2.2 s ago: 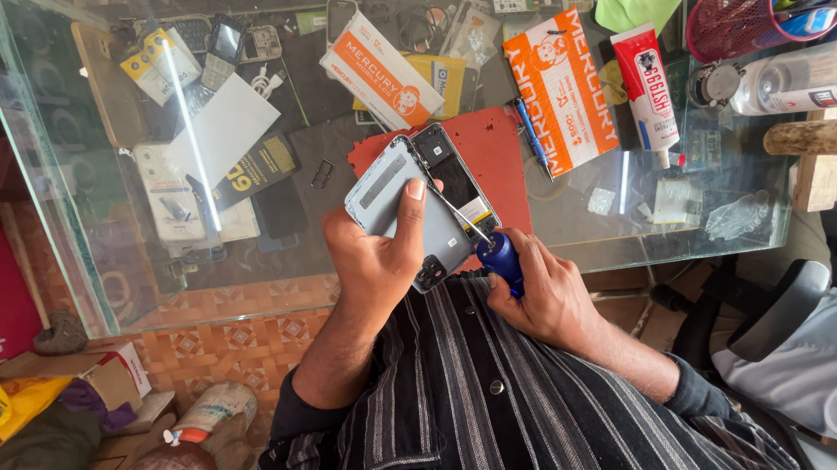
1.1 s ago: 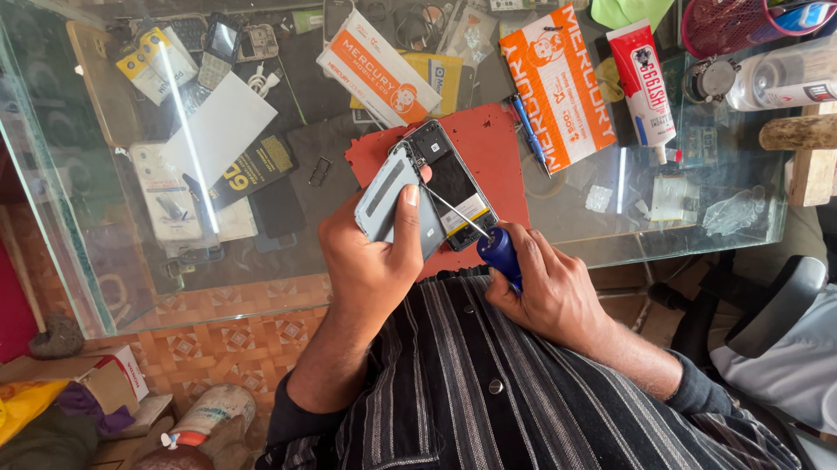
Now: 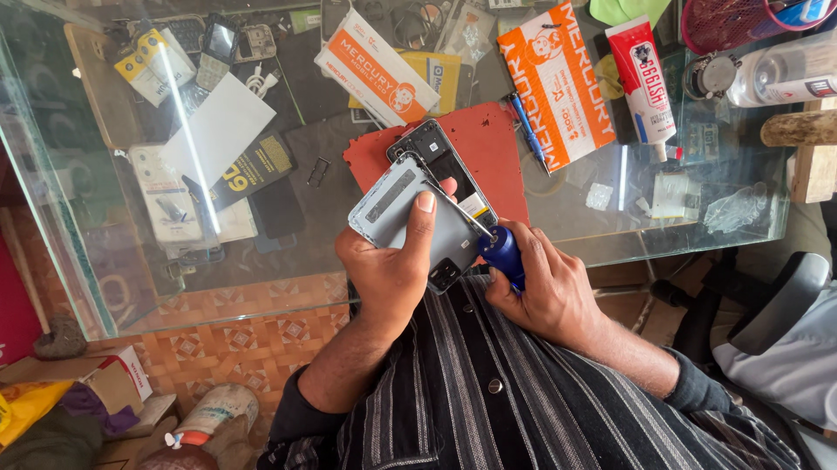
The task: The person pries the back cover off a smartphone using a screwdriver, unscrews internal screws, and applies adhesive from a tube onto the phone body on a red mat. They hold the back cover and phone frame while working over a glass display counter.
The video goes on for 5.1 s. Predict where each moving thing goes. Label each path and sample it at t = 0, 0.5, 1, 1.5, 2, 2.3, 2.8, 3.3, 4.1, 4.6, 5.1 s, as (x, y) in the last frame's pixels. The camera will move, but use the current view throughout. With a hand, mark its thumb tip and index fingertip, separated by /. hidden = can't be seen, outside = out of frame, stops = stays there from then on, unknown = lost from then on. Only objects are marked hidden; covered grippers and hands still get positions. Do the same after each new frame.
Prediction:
grey-blue phone back cover: (418, 225) (419, 226) (420, 221) (416, 229) (420, 229) (416, 228) (420, 223) (421, 222) (404, 234) (398, 240) (404, 250)
left hand: (426, 196)/(432, 179) (427, 201)/(431, 181) (427, 198)/(429, 185) (428, 200)/(434, 185) (432, 205)/(438, 187) (431, 204)/(435, 184) (428, 195)/(430, 177) (426, 199)/(428, 190) (417, 205)/(418, 192) (410, 204)/(412, 191) (412, 211)/(411, 202)

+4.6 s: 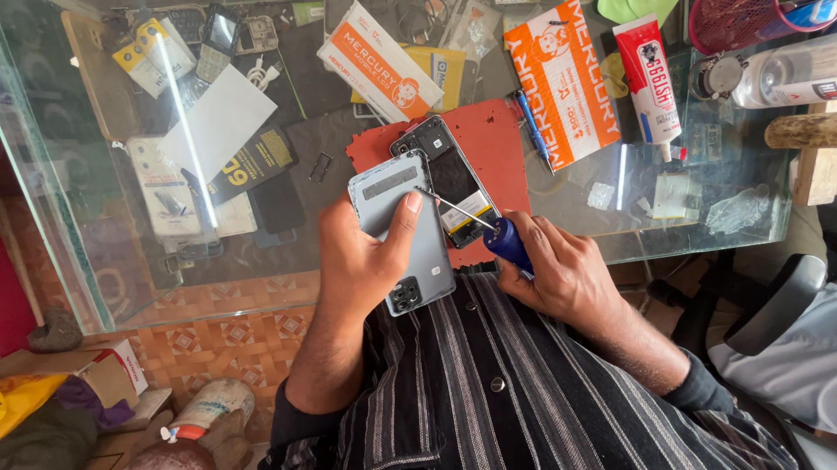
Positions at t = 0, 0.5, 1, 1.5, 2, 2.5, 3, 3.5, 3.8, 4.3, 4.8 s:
grey-blue phone back cover: (402, 234) (407, 244) (420, 257) (404, 238) (425, 232) (424, 231) (435, 236) (428, 223) (430, 215) (425, 211) (434, 238)
left hand: (414, 197)/(415, 184) (416, 205)/(415, 196) (439, 222)/(435, 215) (408, 211)/(415, 196) (417, 197)/(404, 153) (417, 188)/(415, 148) (413, 191)/(409, 154) (436, 197)/(423, 163) (432, 193)/(415, 156) (423, 189)/(408, 154) (427, 192)/(427, 161)

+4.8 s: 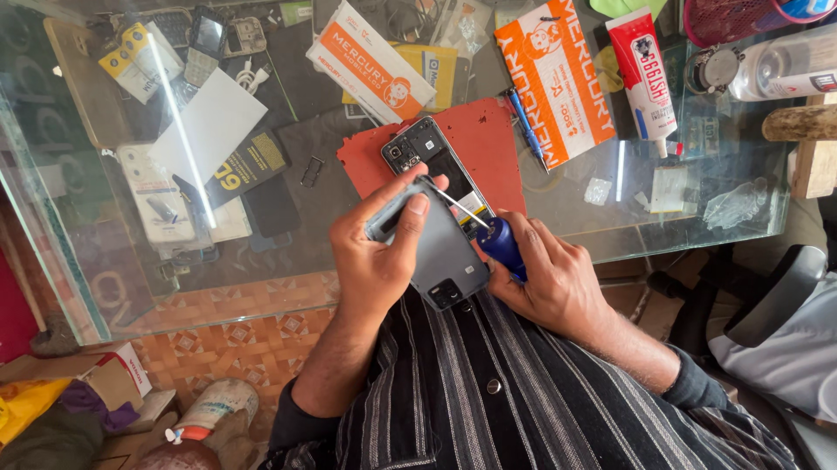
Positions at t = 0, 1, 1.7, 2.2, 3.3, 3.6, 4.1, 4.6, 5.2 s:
grey-blue phone back cover: (430, 244) (430, 248) (433, 235) (445, 229) (442, 220) (441, 221) (447, 215) (425, 174) (465, 135)
blue electric screwdriver: (500, 242) (497, 247) (495, 246) (495, 242) (492, 242) (491, 240) (497, 247) (496, 247) (526, 190)
left hand: (422, 199)/(422, 167) (439, 208)/(435, 189) (429, 203)/(435, 177) (431, 204)/(444, 176) (442, 192)/(437, 173) (442, 190)/(438, 174) (400, 188)/(415, 168) (336, 176)/(354, 134) (410, 192)/(398, 160)
right hand: (494, 260)/(505, 208) (493, 264)/(506, 211) (488, 266)/(506, 206) (488, 259)/(506, 199) (489, 260)/(505, 193) (488, 260)/(502, 199) (497, 256)/(515, 197) (497, 268)/(501, 205) (525, 209)/(517, 172)

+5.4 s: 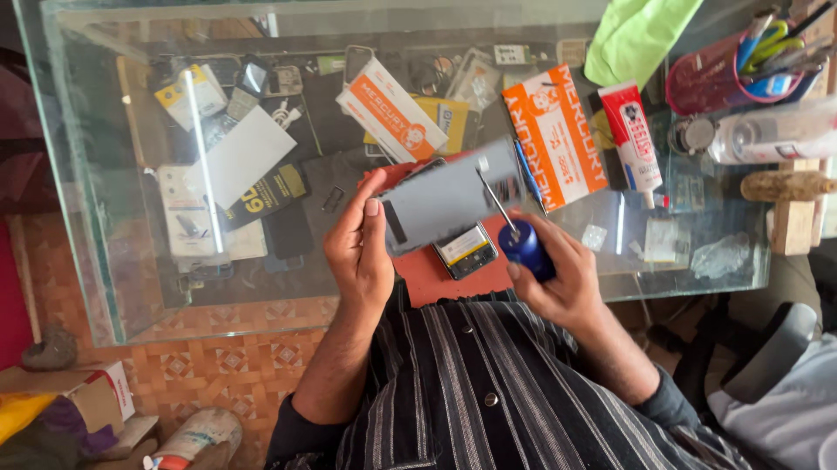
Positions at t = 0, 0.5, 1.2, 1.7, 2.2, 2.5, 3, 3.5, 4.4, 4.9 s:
grey-blue phone back cover: (449, 196) (412, 239) (402, 238) (402, 238) (398, 237) (400, 236) (403, 243) (409, 238) (412, 254) (419, 272)
blue electric screwdriver: (523, 244) (510, 254) (484, 270) (491, 253) (496, 253) (486, 262) (491, 258) (487, 265) (488, 272) (492, 277)
left hand: (378, 199)/(379, 172) (410, 187)/(406, 164) (425, 188)/(423, 175) (411, 203)/(343, 171) (398, 204)/(373, 183) (394, 205)/(384, 173) (395, 201)/(395, 185) (399, 202)/(396, 195) (408, 217)/(405, 208) (418, 233)/(417, 221)
right hand: (509, 258)/(519, 209) (522, 252)/(485, 230) (492, 279)/(467, 245) (514, 288)/(471, 220) (502, 288)/(479, 226) (501, 298)/(470, 232) (509, 291)/(473, 225) (487, 285)/(493, 236) (485, 292)/(496, 241) (490, 293)/(501, 245)

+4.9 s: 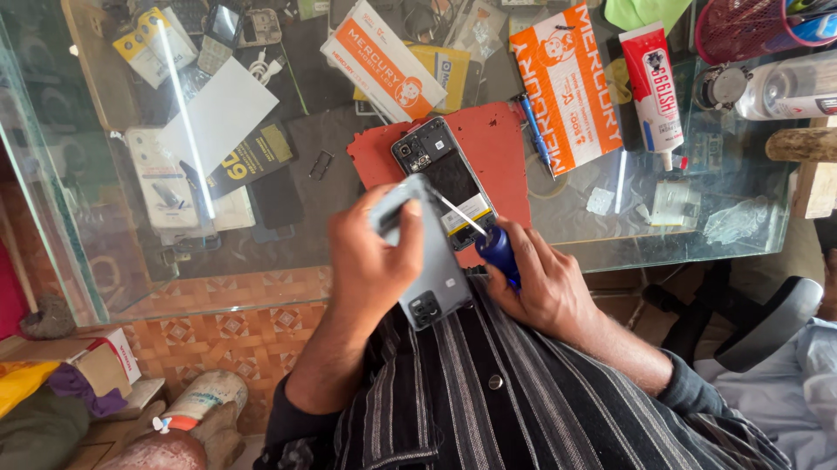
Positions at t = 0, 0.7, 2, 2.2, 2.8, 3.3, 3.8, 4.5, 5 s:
grey-blue phone back cover: (421, 252) (425, 256) (435, 251) (450, 269) (436, 227) (437, 227) (437, 225) (437, 235) (437, 237)
blue electric screwdriver: (497, 249) (498, 260) (498, 253) (527, 223) (498, 247) (497, 249) stops
left hand: (419, 205)/(417, 191) (418, 211)/(417, 205) (424, 211)/(425, 210) (440, 221)/(441, 215) (422, 201)/(430, 182) (421, 201)/(427, 179) (421, 203)/(423, 178) (421, 207)/(418, 182) (421, 208)/(425, 185)
right hand: (494, 266)/(507, 215) (493, 275)/(507, 225) (492, 271)/(507, 223) (504, 250)/(525, 203) (488, 266)/(507, 214) (491, 269)/(508, 215) (493, 269)/(508, 213) (494, 269)/(512, 219) (494, 272)/(506, 221)

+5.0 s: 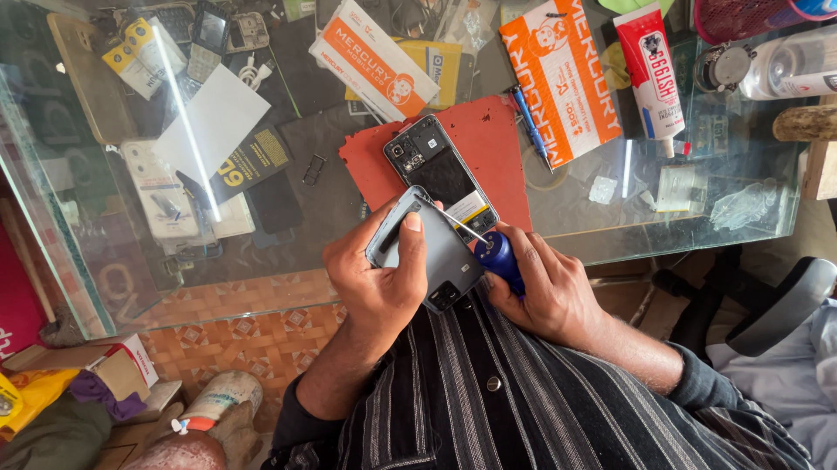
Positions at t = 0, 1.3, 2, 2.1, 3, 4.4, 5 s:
grey-blue phone back cover: (426, 249) (427, 237) (434, 237) (433, 236) (430, 242) (430, 211) (441, 220)
blue electric screwdriver: (497, 256) (501, 251) (502, 251) (501, 250) (500, 248) (499, 234) (501, 229)
left hand: (414, 214)/(417, 191) (445, 206)/(441, 191) (434, 210)/(432, 176) (433, 211)/(433, 176) (429, 209)/(426, 173) (415, 186)/(416, 148) (433, 192)/(435, 161)
right hand: (493, 273)/(503, 222) (493, 271)/(508, 217) (496, 268)/(512, 216) (495, 268)/(511, 216) (496, 268)/(509, 214) (491, 254)/(511, 199) (492, 249)/(512, 196)

